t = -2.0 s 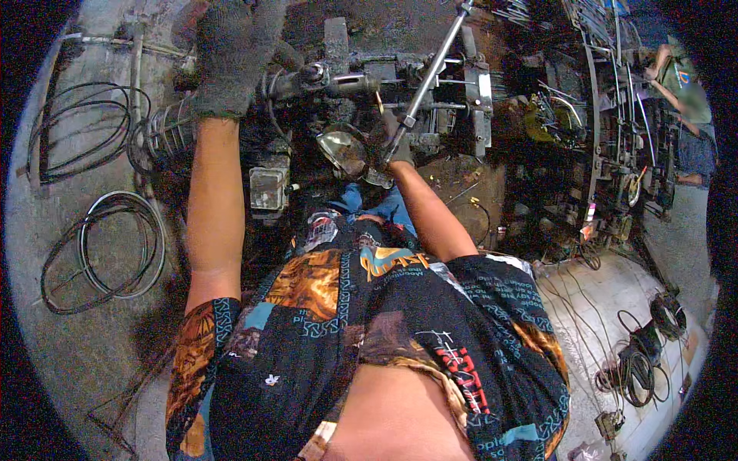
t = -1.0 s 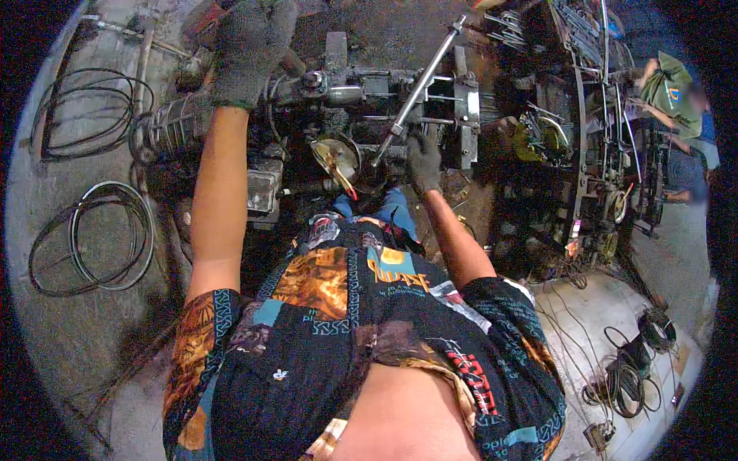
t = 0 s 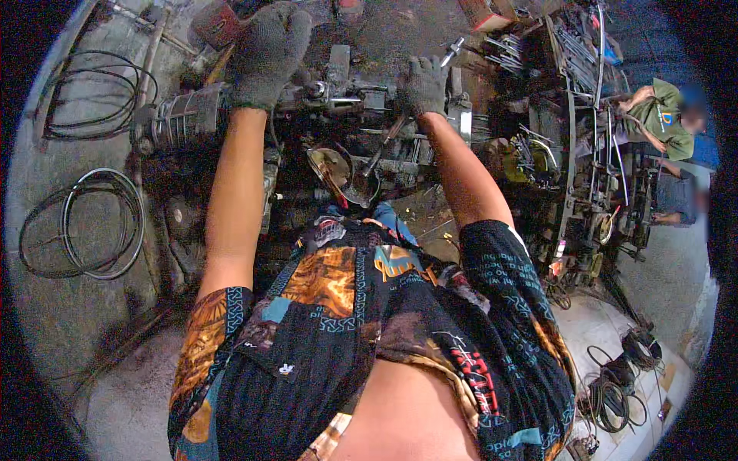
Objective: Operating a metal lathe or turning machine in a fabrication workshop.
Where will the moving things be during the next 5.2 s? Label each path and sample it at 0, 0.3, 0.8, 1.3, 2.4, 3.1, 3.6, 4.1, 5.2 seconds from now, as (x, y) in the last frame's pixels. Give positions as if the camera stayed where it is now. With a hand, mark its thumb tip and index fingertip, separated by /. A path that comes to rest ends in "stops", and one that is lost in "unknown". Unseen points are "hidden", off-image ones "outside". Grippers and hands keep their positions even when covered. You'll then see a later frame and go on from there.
left hand: (298, 25)/(293, 26) (311, 19)/(304, 24) (294, 14)/(284, 27) (295, 21)/(288, 32) (308, 24)/(299, 32) (313, 21)/(304, 31) (316, 26)/(306, 34) (323, 31)/(314, 33) (324, 30)/(314, 31)
right hand: (403, 76)/(411, 60) (408, 77)/(416, 62) (392, 76)/(402, 59) (392, 77)/(401, 61) (402, 79)/(404, 68) (401, 80)/(406, 69) (401, 83)/(405, 75) stops

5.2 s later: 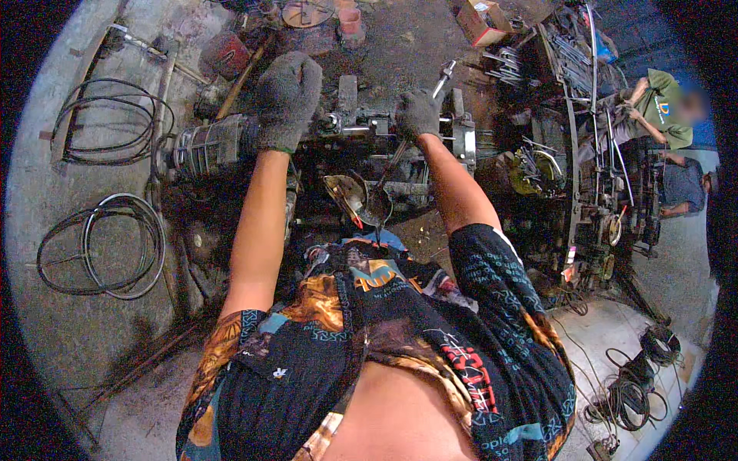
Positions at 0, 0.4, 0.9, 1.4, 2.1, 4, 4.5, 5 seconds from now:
machine lever with brown knob: hidden hidden hidden hidden hidden (286, 157) (317, 150) (331, 149)
steel vise handle bar with nuts: (415, 127) (415, 128) (415, 127) (414, 126) (412, 128) (394, 129) stops
left hand: (317, 65)/(309, 66) (312, 66)/(306, 71) (311, 65)/(306, 73) (313, 63)/(306, 73) (313, 67)/(305, 72) (276, 183)/(273, 190) (317, 147)/(329, 152) (349, 153)/(347, 153)
right hand: (401, 106)/(405, 101) (402, 108)/(403, 98) (401, 107)/(402, 99) (401, 107)/(403, 98) (399, 107)/(400, 97) (387, 102)/(382, 94) (384, 100)/(385, 91) (379, 106)/(378, 94)

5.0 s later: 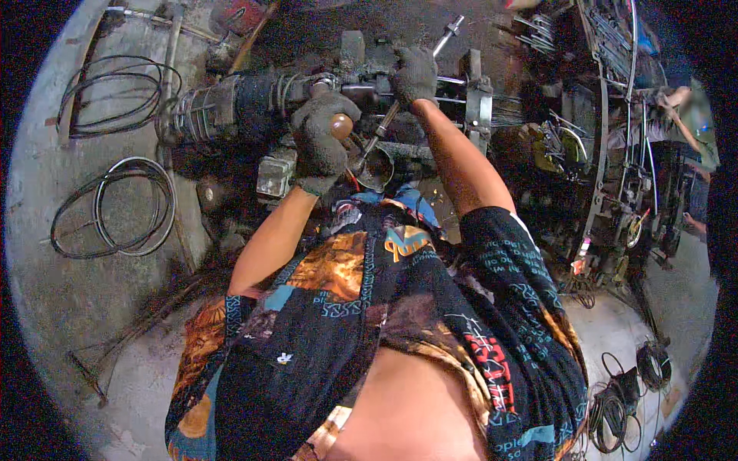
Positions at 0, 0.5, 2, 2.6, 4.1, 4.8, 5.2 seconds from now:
machine lever with brown knob: (332, 111) (332, 105) (285, 101) (293, 108) (288, 116) (282, 119) (279, 120)
steel vise handle bar with nuts: (408, 92) (412, 85) (389, 81) (399, 87) (406, 90) stops
sliding vise carriage: (477, 106) (477, 105) (456, 97) (464, 104) stops
left hand: (351, 115)/(351, 114) (327, 109)/(336, 97) (273, 110)/(274, 99) (284, 112)/(290, 99) (286, 123)/(288, 105) (269, 124)/(283, 105) (264, 122)/(287, 100)
right hand: (396, 64)/(395, 51) (402, 72)/(402, 56) (371, 94)/(368, 71) (385, 97)/(383, 75) (387, 101)/(386, 83) (391, 102)/(392, 87) (391, 102)/(393, 91)

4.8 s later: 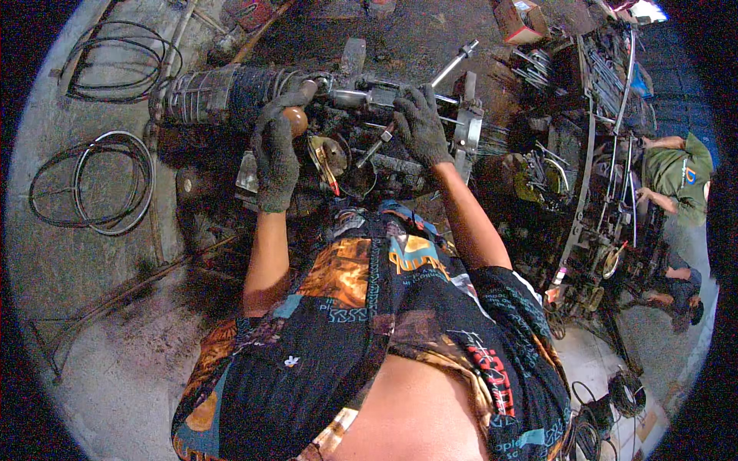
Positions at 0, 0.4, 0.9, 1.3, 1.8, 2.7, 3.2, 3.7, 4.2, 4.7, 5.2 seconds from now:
machine lever with brown knob: (296, 112) (296, 111) (292, 113) (292, 112) (292, 113) (291, 116) (296, 100) (239, 80) (269, 45) (308, 45) (325, 38)
steel vise handle bar with nuts: (415, 105) (416, 104) (417, 105) (418, 105) (418, 106) (423, 108) (424, 110) (428, 116) (430, 117) (429, 118) (431, 110)
sliding vise carriage: (467, 129) (465, 129) (464, 128) (464, 128) (466, 129) (466, 130) (466, 130) (464, 132) (467, 131) (464, 126) (461, 110)
left hand: (284, 114)/(298, 98) (282, 111)/(305, 94) (274, 117)/(302, 95) (274, 117)/(298, 95) (273, 119)/(295, 96) (277, 119)/(295, 99) (298, 111)/(302, 102) (215, 43)/(213, 39) outside outside/(356, 14) (278, 156)/(275, 152)
right hand: (397, 114)/(400, 100) (398, 114)/(401, 104) (398, 115)/(402, 104) (400, 114)/(404, 105) (403, 115)/(407, 104) (408, 115)/(410, 103) (408, 112)/(414, 103) (412, 109)/(417, 104) (408, 113)/(415, 106) (413, 107)/(417, 102) (421, 103)/(423, 96)

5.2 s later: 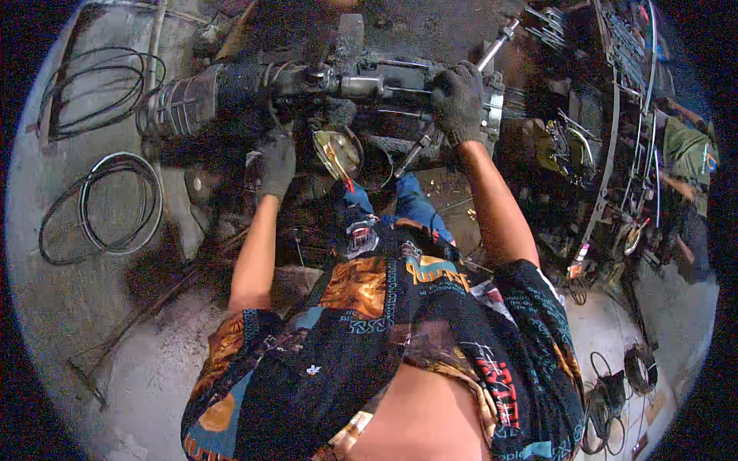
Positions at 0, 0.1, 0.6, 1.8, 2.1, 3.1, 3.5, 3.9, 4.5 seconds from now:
machine lever with brown knob: (337, 23) (341, 21) (357, 12) (316, 46) (305, 57) (247, 73) (211, 91) (232, 58) (254, 71)
steel vise handle bar with nuts: (457, 97) (465, 100) (472, 102) (463, 78) (472, 84) (446, 90) (441, 89) (454, 96) (455, 101)
left hand: (299, 143)/(295, 138) (310, 164)/(305, 157) (315, 199)/(310, 192) outside (306, 3)/outside (243, 41)/(238, 30) (191, 62)/(190, 51) (287, 44)/(274, 26) (470, 56)/(452, 46)
right hand: (446, 90)/(448, 82) (448, 89)/(450, 81) (451, 90)/(456, 80) (445, 153)/(441, 135) (447, 151)/(444, 163) (419, 176)/(417, 186) (423, 205)/(411, 193) (425, 183)/(435, 181) (432, 180)/(443, 174)

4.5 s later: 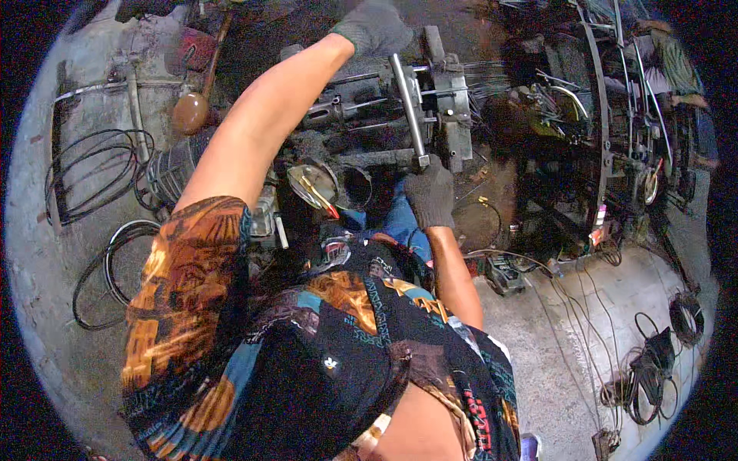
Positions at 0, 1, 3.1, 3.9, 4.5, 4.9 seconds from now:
machine lever with brown knob: (198, 112) (198, 112) (195, 123) (202, 121) (200, 131) (204, 119)
steel vise handle bar with nuts: (404, 86) (364, 85) (347, 95) stops
thin metal rod workpiece: hidden hidden (501, 92) (422, 98) (351, 100) (340, 103)
left hand: (402, 39)/(383, 37) (377, 172)/(373, 150) (168, 94)/(160, 89) (171, 86)/(164, 83) (169, 105)/(160, 90) (171, 83)/(161, 72)
right hand: (412, 174)/(421, 165) (360, 73)/(359, 54) (525, 92)/(517, 89) (442, 102)/(444, 98) (391, 103)/(385, 93) (361, 101)/(361, 74)

